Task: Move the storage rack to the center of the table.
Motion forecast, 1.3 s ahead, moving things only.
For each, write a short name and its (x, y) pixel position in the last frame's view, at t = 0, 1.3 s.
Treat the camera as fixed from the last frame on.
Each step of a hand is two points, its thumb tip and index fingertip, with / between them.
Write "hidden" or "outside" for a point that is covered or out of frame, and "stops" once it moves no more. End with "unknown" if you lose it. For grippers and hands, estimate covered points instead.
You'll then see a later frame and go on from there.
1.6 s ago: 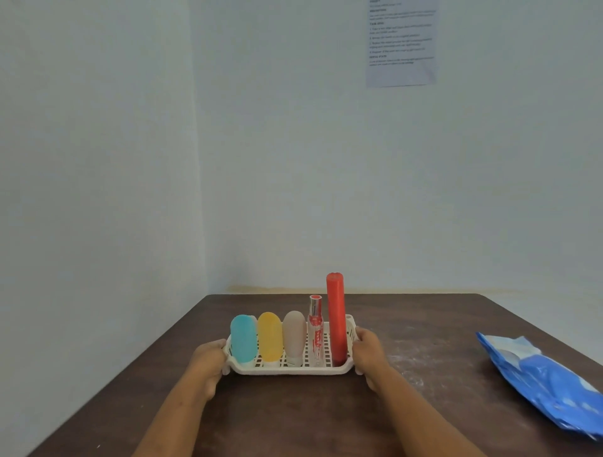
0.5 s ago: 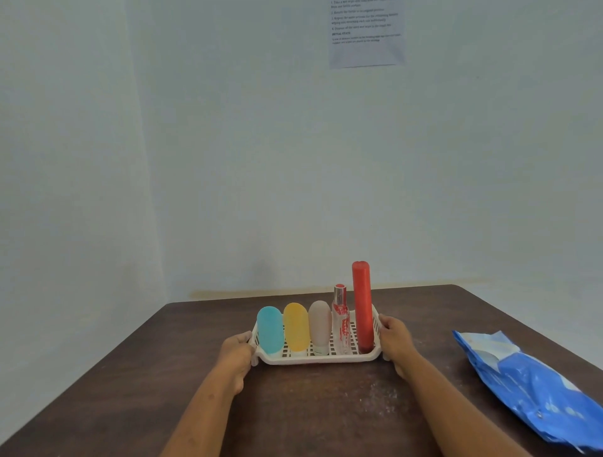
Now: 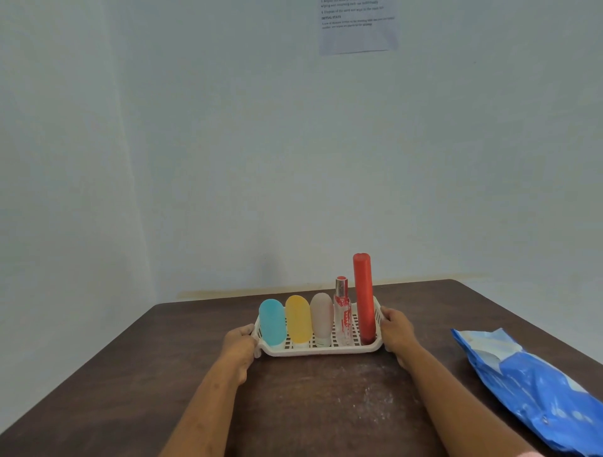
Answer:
left hand: (253, 341)/(249, 327) (236, 302)/(228, 284)
right hand: (380, 319)/(376, 311) (382, 280)/(383, 273)

